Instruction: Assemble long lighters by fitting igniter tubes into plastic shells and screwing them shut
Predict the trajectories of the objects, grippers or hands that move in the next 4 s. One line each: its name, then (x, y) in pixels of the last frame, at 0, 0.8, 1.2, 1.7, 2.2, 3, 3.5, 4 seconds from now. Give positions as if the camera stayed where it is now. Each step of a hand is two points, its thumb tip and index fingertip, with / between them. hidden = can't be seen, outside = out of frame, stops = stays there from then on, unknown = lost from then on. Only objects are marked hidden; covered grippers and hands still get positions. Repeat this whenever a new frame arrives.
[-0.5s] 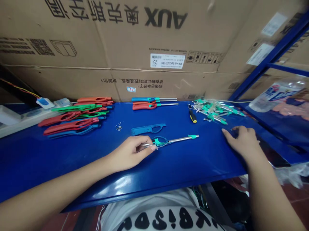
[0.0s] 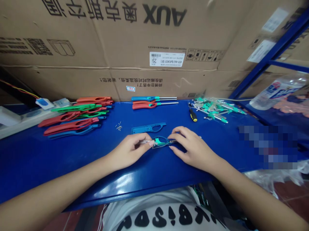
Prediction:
small clear gas cartridge with metal valve: (146, 142) (146, 134) (149, 135) (149, 137) stops
left hand: (154, 142)/(152, 148) (149, 132)/(150, 133) (152, 135)/(151, 135) (152, 138)/(154, 138) (152, 138)/(154, 138) (153, 140)/(154, 139) (155, 141)/(155, 143) (153, 139)/(153, 142)
right hand: (172, 147)/(169, 140) (155, 140)/(158, 139) (157, 140)/(156, 139) (157, 137)/(157, 138) (157, 137)/(155, 137) (157, 137)/(157, 139) (157, 138)/(159, 142) (156, 135)/(159, 138)

